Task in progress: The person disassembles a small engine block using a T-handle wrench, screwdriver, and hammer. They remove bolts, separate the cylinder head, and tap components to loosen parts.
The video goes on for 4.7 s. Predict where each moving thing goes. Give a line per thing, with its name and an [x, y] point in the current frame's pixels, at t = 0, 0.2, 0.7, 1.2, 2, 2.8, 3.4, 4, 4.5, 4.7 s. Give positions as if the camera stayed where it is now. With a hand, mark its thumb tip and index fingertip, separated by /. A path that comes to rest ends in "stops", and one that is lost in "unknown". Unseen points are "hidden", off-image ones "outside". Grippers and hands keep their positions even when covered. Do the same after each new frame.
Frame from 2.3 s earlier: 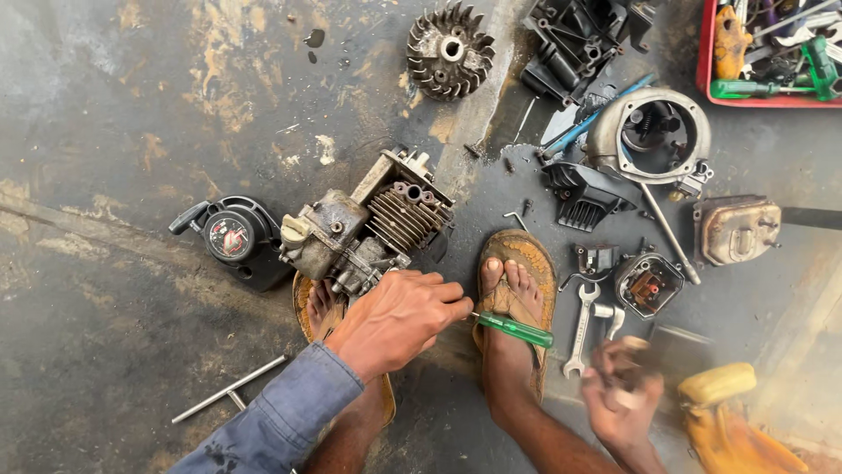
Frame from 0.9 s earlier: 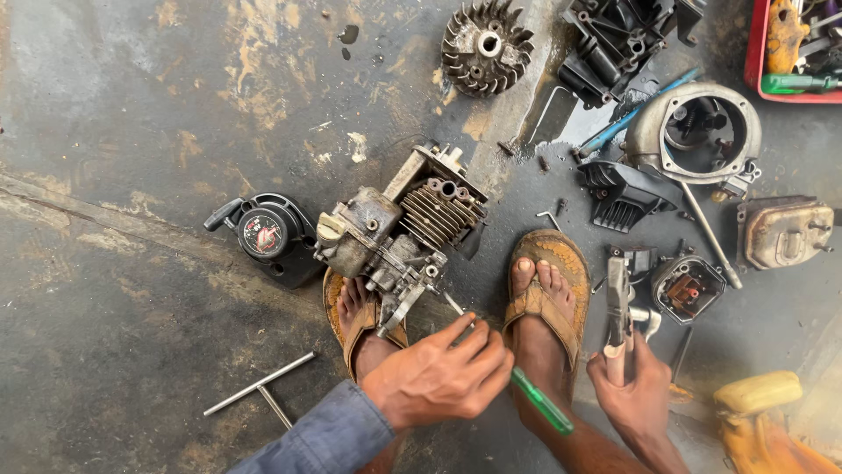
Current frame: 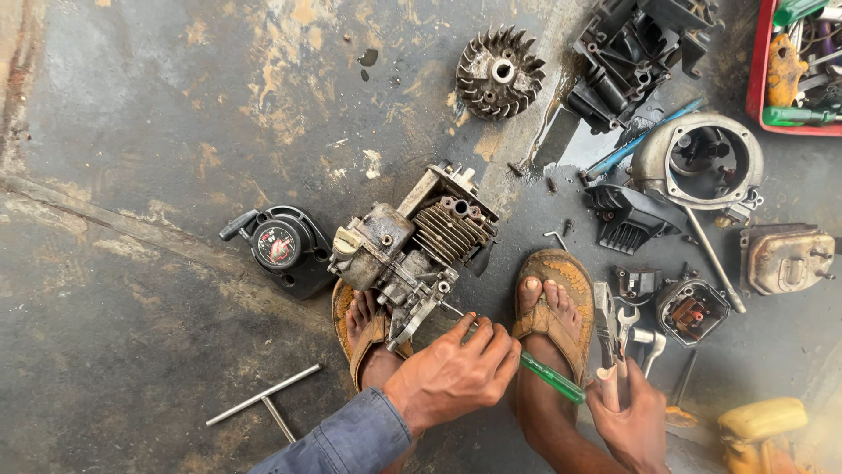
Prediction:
green-handled screwdriver: [526, 361] [524, 359] [532, 335] [523, 328] [528, 355] [528, 346] [524, 326] [531, 365] [525, 350] [528, 340]
pink-handled pliers: [610, 349] [606, 346] [675, 394] [581, 374] [643, 380] [643, 373] [630, 384] [647, 368] [629, 368] [631, 375]
left hand: [494, 368]/[506, 337] [499, 362]/[509, 336] [498, 345]/[511, 315] [489, 332]/[501, 305] [499, 362]/[506, 331] [497, 354]/[508, 322] [483, 338]/[500, 304] [499, 368]/[506, 336] [495, 355]/[502, 325] [495, 347]/[502, 318]
right hand: [587, 375]/[608, 351] [584, 374]/[606, 341] [570, 377]/[601, 362] [558, 386]/[586, 353] [558, 383]/[599, 363] [572, 377]/[600, 361] [562, 374]/[601, 349] [611, 352]/[620, 353] [555, 380]/[595, 357] [559, 377]/[600, 358]

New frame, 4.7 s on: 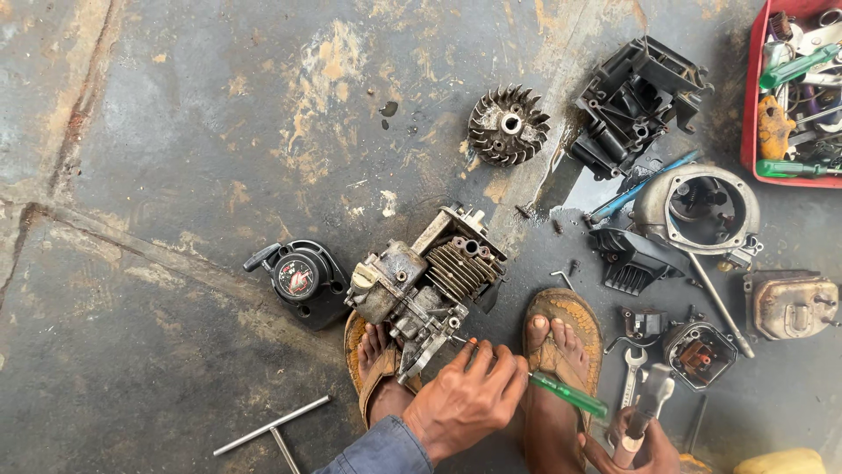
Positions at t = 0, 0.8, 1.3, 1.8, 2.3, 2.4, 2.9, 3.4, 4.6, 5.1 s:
green-handled screwdriver: [537, 379] [533, 388] [534, 386] [539, 377] [534, 390] [539, 405] [541, 397] [432, 325] [410, 335] [445, 340]
pink-handled pliers: [641, 419] [636, 432] [642, 418] [679, 428] [651, 414] [640, 416] [610, 323] [606, 305] stops
left hand: [504, 385]/[511, 356] [504, 391]/[509, 362] [507, 395]/[510, 364] [504, 387]/[509, 354] [508, 396]/[507, 366] [513, 409]/[514, 379] [473, 412]/[498, 380] [409, 359]/[410, 338] [394, 368]/[390, 348] [421, 378]/[428, 360]
right hand: [568, 419]/[609, 401] [571, 421]/[609, 402] [573, 411]/[612, 386] [581, 407]/[617, 374] [592, 408]/[626, 368] [590, 404]/[625, 362] [602, 371]/[643, 332] [499, 327]/[474, 285] [538, 125]/[533, 122] [527, 307]/[518, 304]

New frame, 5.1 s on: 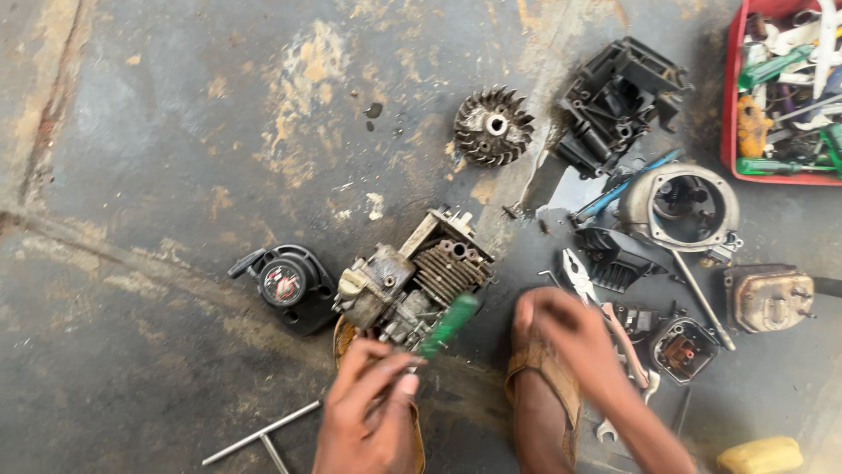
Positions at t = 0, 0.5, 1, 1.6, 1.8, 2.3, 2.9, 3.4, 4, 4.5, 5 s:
green-handled screwdriver: [434, 342] [562, 354] [534, 298] [552, 260] stops
small engine block: [414, 282] [414, 282] [416, 287] [416, 288] [420, 290] [427, 307] [433, 298] [440, 322] [427, 323] [441, 305] [469, 315]
yellow T-handle wrench: [680, 421] [680, 421] [680, 421] [680, 421] [680, 421] [680, 421] [680, 421] [680, 421] [680, 418] [697, 423] [579, 407]
left hand: [412, 381]/[418, 363] [414, 374]/[390, 320] [429, 376]/[337, 269] [414, 389]/[332, 283] [414, 386]/[342, 280] [414, 394]/[423, 253] [438, 379]/[502, 306] [427, 432]/[412, 309] [444, 398]/[348, 296] [428, 378]/[360, 252] [419, 302]/[465, 218]
right hand: [515, 307]/[506, 304] [550, 351]/[535, 341] [535, 331]/[531, 289] [576, 328]/[566, 306] [562, 342]/[559, 321] [591, 370]/[587, 351] [684, 364]/[682, 350] [784, 370]/[783, 360] [662, 403]/[687, 374] [688, 394]/[691, 367] [669, 377]/[683, 338]

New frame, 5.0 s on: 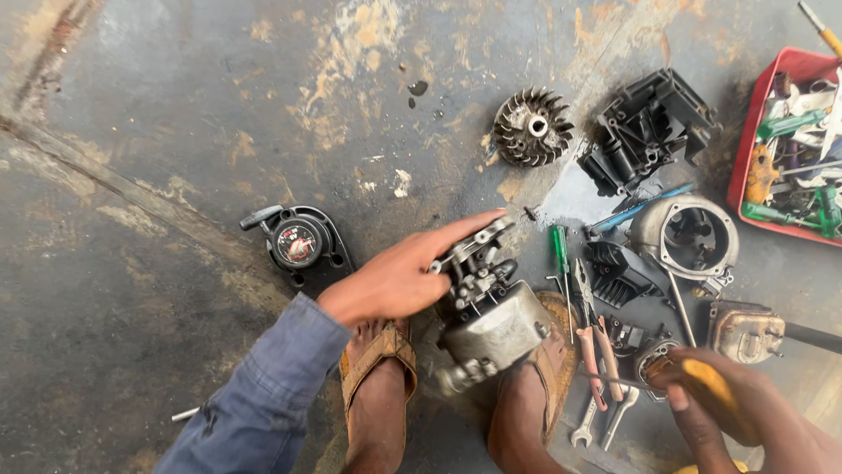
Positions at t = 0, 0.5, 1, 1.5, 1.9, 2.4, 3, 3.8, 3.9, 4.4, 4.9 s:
small engine block: [487, 305] [485, 306] [483, 307] [479, 309] [488, 305] [493, 304] [485, 340] [494, 340] [496, 341] [496, 334] [507, 325]
yellow T-handle wrench: [697, 382] [618, 352] [547, 348] [529, 354] [560, 347] [566, 349] [559, 457] [615, 436] [614, 442] [605, 414] [596, 415]
left hand: [440, 285]/[499, 211] [500, 271]/[506, 223] [495, 267]/[495, 231] [492, 270]/[494, 235] [507, 261]/[509, 234] [505, 260]/[505, 236] [525, 309]/[532, 277] [526, 308]/[532, 278] [527, 311]/[532, 280] [527, 298]/[539, 257] [560, 417]/[578, 403]
right hand: [664, 391]/[681, 356] [595, 362]/[609, 329] [564, 371]/[550, 320] [534, 337]/[545, 334] [569, 343]/[577, 336] [576, 344]/[576, 338] [516, 458]/[541, 415] outside/[667, 417] outside/[640, 407] outside/[604, 465] [627, 454]/[600, 397]

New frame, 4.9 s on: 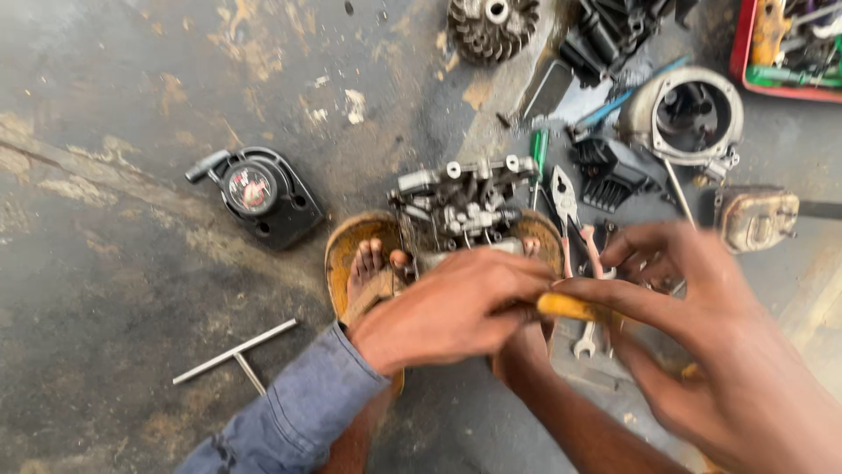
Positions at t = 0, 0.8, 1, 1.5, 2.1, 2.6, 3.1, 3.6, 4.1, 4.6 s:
yellow T-handle wrench: [568, 307] [563, 352] [574, 332] [579, 331] [569, 340] [577, 325] [576, 328] [566, 326] [561, 326] [575, 326]
left hand: [543, 322]/[562, 305] [549, 338]/[558, 325] [544, 329]/[554, 315] [547, 331]/[553, 320] [546, 335]/[552, 324] [548, 340]/[550, 323] [544, 336]/[550, 317] stops
right hand: [618, 350]/[585, 295] [542, 397]/[565, 341] [587, 366]/[612, 317] [596, 365]/[618, 316] [558, 407]/[580, 344] [560, 401]/[587, 347] [581, 378]/[616, 314] [565, 397]/[577, 319] [580, 384]/[593, 304] [589, 378]/[616, 314]

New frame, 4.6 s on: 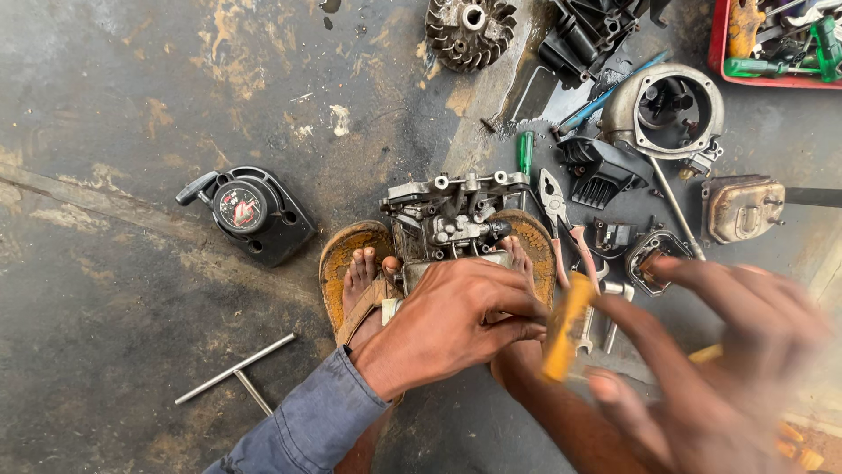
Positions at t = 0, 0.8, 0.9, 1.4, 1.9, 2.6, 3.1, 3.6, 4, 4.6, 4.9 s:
yellow T-handle wrench: [566, 328] [565, 327] [567, 341] [556, 323] [555, 326] [554, 339] [547, 338] [524, 315] [476, 293] [447, 261] [452, 267]
left hand: [531, 339]/[541, 321] [537, 340]/[542, 322] [538, 342]/[544, 324] [532, 335]/[537, 313] [519, 333]/[535, 310] [526, 343]/[535, 311] [526, 341]/[519, 316] [524, 329]/[533, 293] [531, 323]/[530, 305] [479, 273]/[485, 234] [485, 278]/[493, 264]
right hand: [580, 379]/[604, 315] [556, 377]/[579, 307] [548, 403]/[560, 341] [538, 383]/[564, 323] [590, 333]/[600, 306] [506, 332]/[518, 310] [504, 330]/[517, 316] [504, 331]/[516, 303] [546, 327]/[538, 306] [565, 335]/[552, 312] [576, 341]/[555, 317]

